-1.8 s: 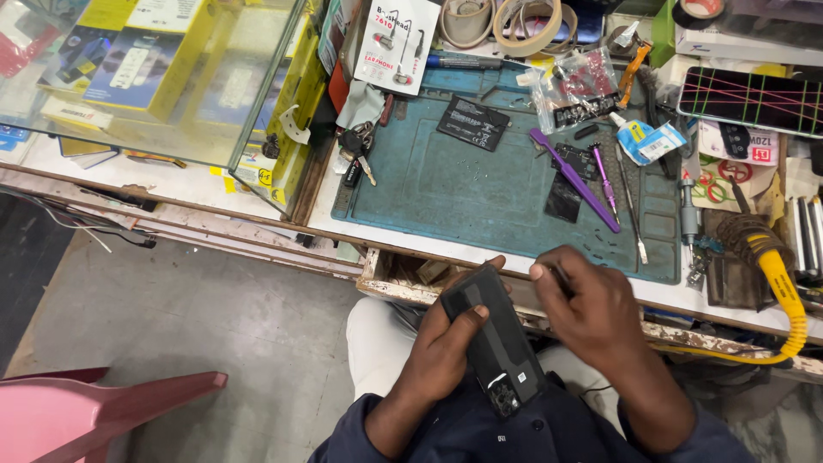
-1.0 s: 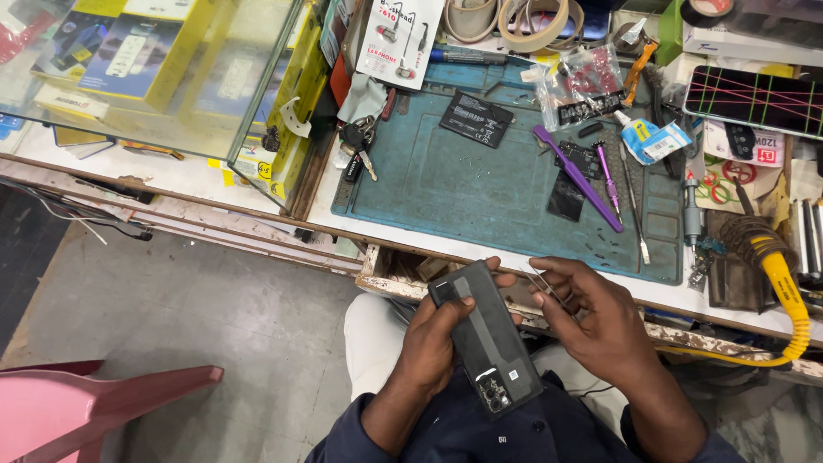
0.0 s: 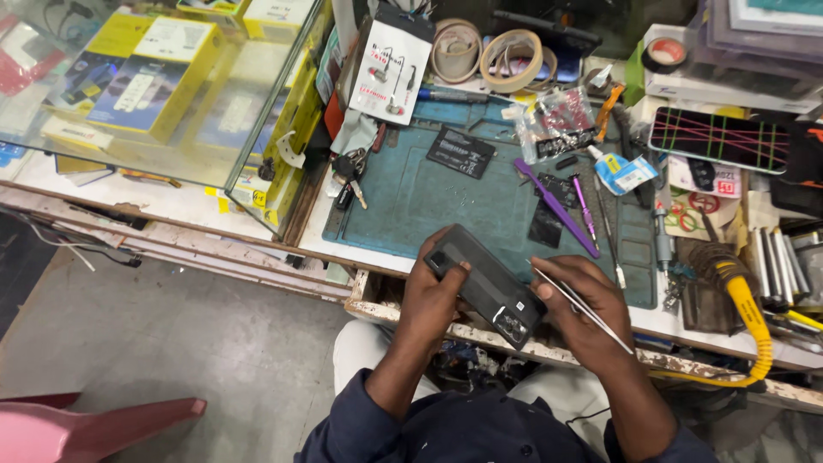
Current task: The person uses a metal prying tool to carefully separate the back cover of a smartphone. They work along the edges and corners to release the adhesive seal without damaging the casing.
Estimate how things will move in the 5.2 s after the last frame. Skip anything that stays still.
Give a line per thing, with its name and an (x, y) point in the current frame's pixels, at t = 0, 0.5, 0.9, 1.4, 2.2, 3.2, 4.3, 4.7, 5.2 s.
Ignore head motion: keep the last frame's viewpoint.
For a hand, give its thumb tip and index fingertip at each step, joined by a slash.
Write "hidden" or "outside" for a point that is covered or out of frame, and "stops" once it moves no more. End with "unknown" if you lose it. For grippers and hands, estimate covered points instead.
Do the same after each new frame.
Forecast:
metal tweezers (prying tool): (583, 309) (569, 302) (596, 299) (594, 301) (589, 289) (582, 280) (570, 282) (575, 280) (578, 280)
left hand: (466, 266)/(456, 229) (473, 267)/(454, 226) (467, 269)/(427, 224) (489, 302)/(412, 224) (483, 304)/(466, 261) (493, 302)/(462, 265) stops
right hand: (541, 287)/(537, 263) (533, 273)/(532, 255) (563, 276)/(564, 258) (557, 290)/(556, 277) (552, 285)/(555, 279) (545, 280)/(547, 274) stops

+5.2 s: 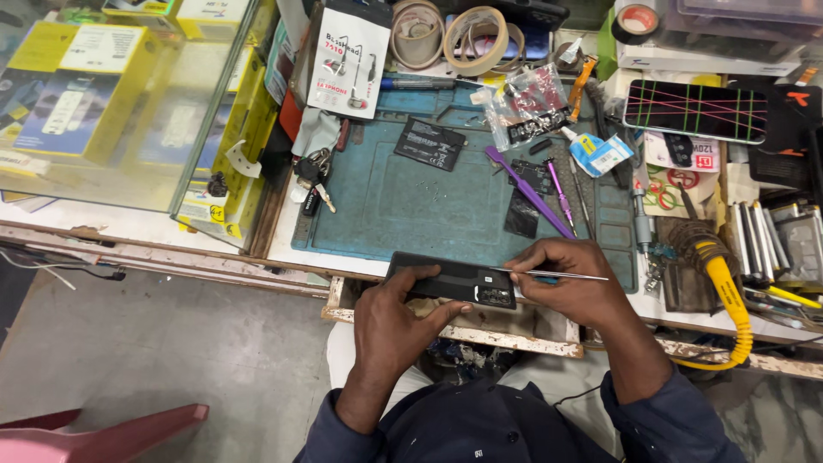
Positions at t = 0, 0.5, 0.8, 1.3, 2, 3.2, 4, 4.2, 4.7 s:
metal tweezers (prying tool): (550, 274) (553, 274) (542, 276) (548, 275) (544, 274) (629, 271) (636, 275) (639, 274) (659, 277)
right hand: (514, 279)/(517, 272) (516, 278)/(517, 272) (511, 282)/(510, 274) (511, 280)/(511, 271) (511, 278)/(510, 269) (583, 258)/(591, 252) (595, 263)/(601, 261) (596, 260)/(603, 256) (597, 250)/(615, 246)

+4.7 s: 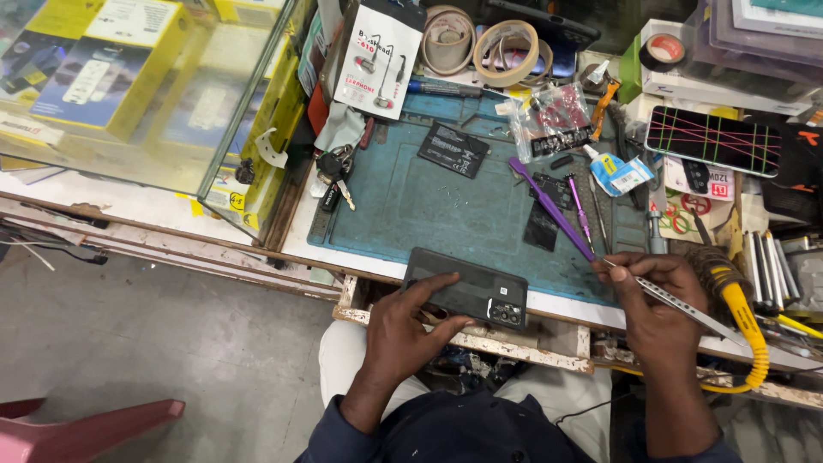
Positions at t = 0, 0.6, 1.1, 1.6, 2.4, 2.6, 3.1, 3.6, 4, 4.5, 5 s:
metal tweezers (prying tool): (674, 301) (668, 296) (656, 293) (596, 263) (547, 259) (542, 261) (538, 261) stops
right hand: (614, 270)/(632, 268) (627, 267)/(612, 260) (675, 273)/(586, 263) (581, 251)/(532, 254) (508, 268)/(508, 258) stops

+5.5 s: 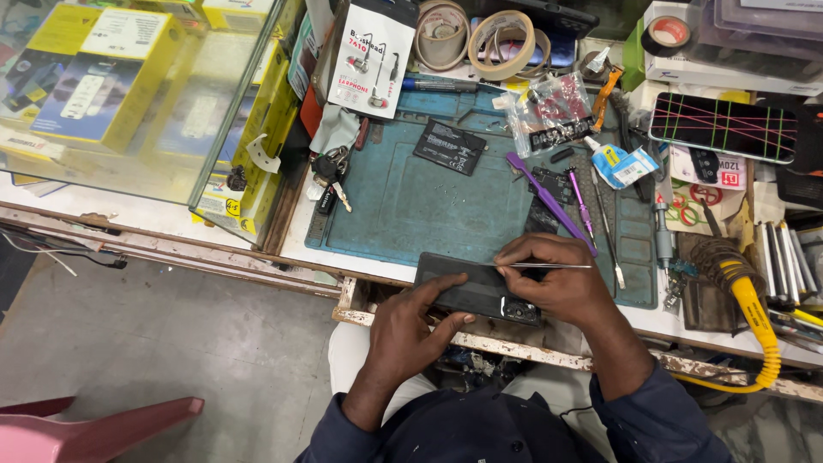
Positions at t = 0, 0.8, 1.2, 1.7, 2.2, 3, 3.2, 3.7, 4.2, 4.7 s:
metal tweezers (prying tool): (536, 265) (542, 266) (534, 263) (535, 270) (537, 267) (527, 291) (525, 289) (548, 263) (536, 263) (521, 267)
left hand: (471, 320)/(461, 278) (473, 319)/(464, 275) (470, 318)/(458, 276) (472, 318)/(458, 275) (472, 321)/(459, 276) (459, 294)/(457, 287) (455, 294)/(455, 290) (452, 294)/(453, 298) (462, 321)/(453, 273) (460, 310)/(438, 268)
right hand: (503, 273)/(504, 263) (506, 273)/(506, 262) (501, 269)/(504, 256) (498, 274)/(499, 264) (502, 271)/(503, 263) (499, 306)/(492, 291) (496, 306)/(491, 290) (516, 272)/(516, 259) (506, 272)/(505, 257) (493, 277)/(489, 259)

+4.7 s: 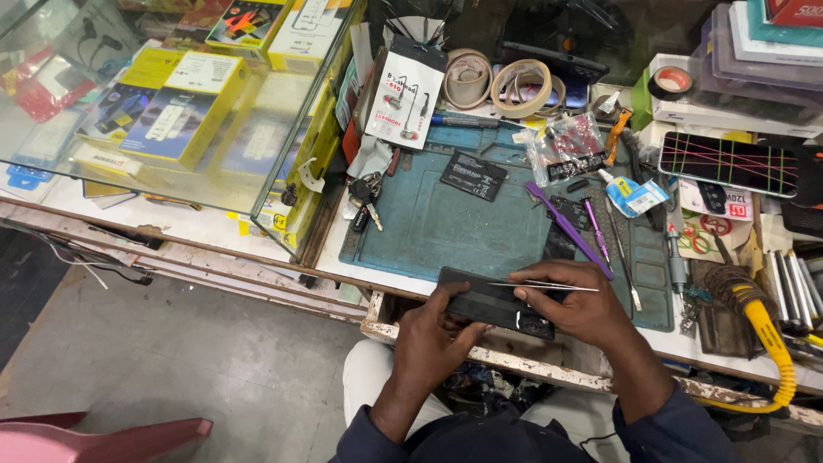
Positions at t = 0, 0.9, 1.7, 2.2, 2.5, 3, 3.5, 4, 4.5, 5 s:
metal tweezers (prying tool): (544, 286) (532, 277) (528, 281) (528, 282) (525, 284) stops
right hand: (517, 295)/(514, 278) (502, 286)/(503, 277) (500, 288)/(501, 278) (500, 290)/(500, 280) stops

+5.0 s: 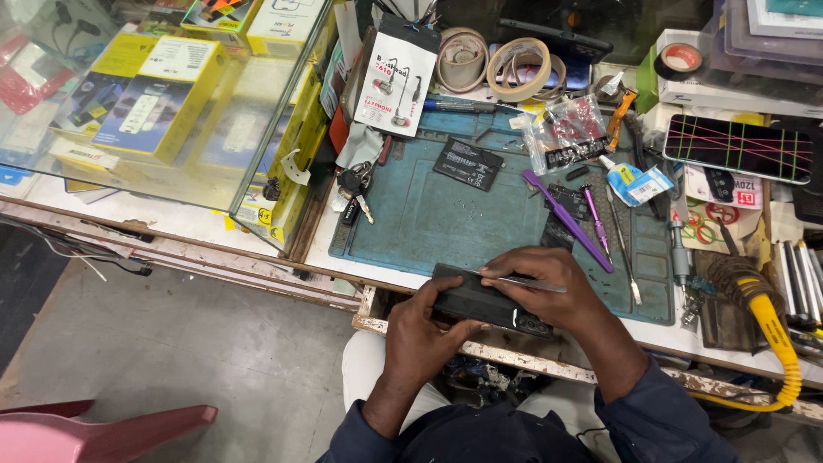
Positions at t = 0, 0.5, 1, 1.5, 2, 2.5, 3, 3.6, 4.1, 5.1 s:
black smartphone: (491, 300) (491, 300) (491, 300) (490, 299) (488, 301) (489, 304) (487, 307) (506, 336) (486, 348) (470, 355)
metal tweezers (prying tool): (517, 280) (523, 276) (515, 281) (519, 270) (484, 281) (494, 273) (494, 284) (547, 296) (642, 305) (586, 296)
left hand: (481, 323)/(459, 281) (482, 324)/(458, 281) (481, 324)/(458, 281) (480, 324)/(457, 280) (487, 333)/(456, 284) (487, 334)/(456, 285) (489, 342)/(464, 310) (502, 376)/(475, 338) (466, 351)/(452, 340) (443, 338)/(438, 336)
right hand: (493, 287)/(489, 274) (494, 283)/(495, 271) (490, 286)/(489, 275) (487, 276)/(490, 264) (463, 275)/(463, 262) (462, 264)/(462, 256) (464, 278)/(467, 266) (508, 277)/(513, 267) (608, 288)/(616, 276) (565, 278)/(563, 265)

